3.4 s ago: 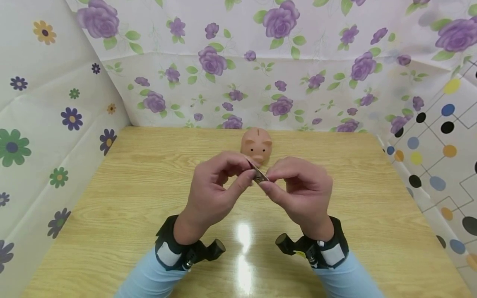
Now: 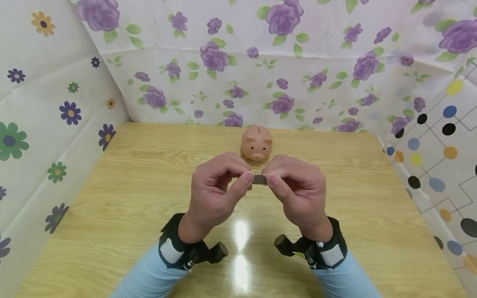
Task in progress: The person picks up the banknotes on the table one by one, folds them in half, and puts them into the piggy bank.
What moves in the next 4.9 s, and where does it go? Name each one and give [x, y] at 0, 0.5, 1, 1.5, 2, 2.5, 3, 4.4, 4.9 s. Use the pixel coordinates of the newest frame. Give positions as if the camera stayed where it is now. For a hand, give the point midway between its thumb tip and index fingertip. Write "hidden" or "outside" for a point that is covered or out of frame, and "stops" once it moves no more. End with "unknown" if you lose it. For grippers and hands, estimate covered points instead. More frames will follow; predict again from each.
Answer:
folded brown and white banknote: [259, 180] [260, 177] [262, 168] [261, 167] [260, 167] [261, 165] [260, 166] [261, 174] [261, 177]
right hand: [264, 179] [268, 175] [270, 175] [268, 173] [266, 172] [265, 168] [265, 168] [261, 177] [260, 178]

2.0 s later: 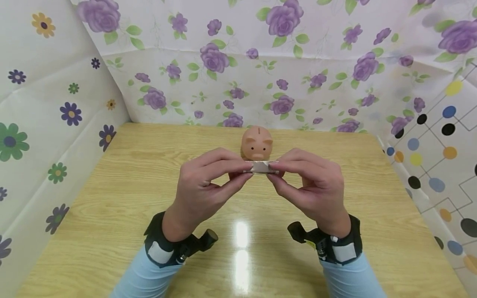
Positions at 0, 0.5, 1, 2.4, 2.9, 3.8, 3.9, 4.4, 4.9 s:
folded brown and white banknote: [261, 167] [261, 165] [260, 167] [262, 175] stops
left hand: [249, 170] [248, 169] [249, 168] [257, 177] [255, 177] stops

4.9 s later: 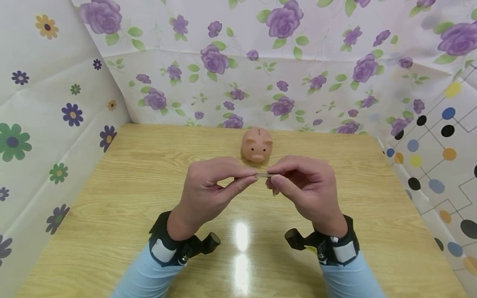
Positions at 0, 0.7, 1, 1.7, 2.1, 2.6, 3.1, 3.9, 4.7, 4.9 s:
right hand: [267, 176] [264, 176] [260, 176] [259, 179] [263, 176] [263, 175] [267, 177] [267, 174] [258, 179] [258, 181]

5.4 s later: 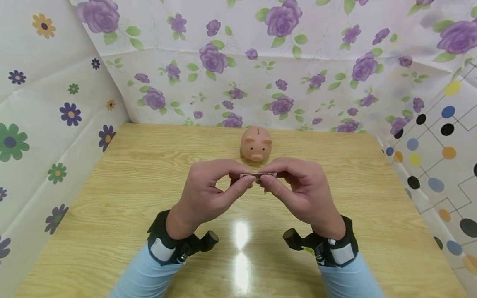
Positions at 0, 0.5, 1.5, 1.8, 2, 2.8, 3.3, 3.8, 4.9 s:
folded brown and white banknote: [258, 175] [257, 173] [258, 172] [259, 173] [259, 174] [259, 176] [258, 171] [257, 168] [268, 137]
left hand: [250, 179] [249, 176] [246, 174] [250, 173] [250, 174] [253, 177] [248, 171] [247, 168] [248, 147]
right hand: [258, 178] [259, 177] [263, 175] [266, 173] [266, 174] [259, 178] [262, 173] [262, 171] [273, 140]

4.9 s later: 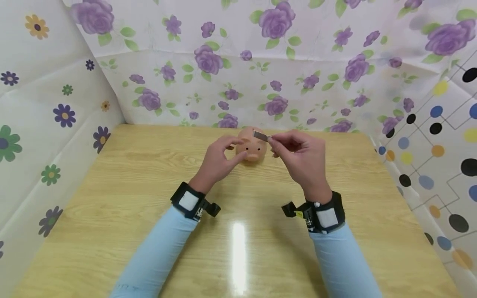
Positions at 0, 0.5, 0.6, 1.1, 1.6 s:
folded brown and white banknote: [262, 137] [259, 125] [259, 125] [258, 126] [255, 130]
left hand: [243, 147] [248, 135] stops
right hand: [267, 139] [259, 126] [259, 126] [257, 127] [253, 129]

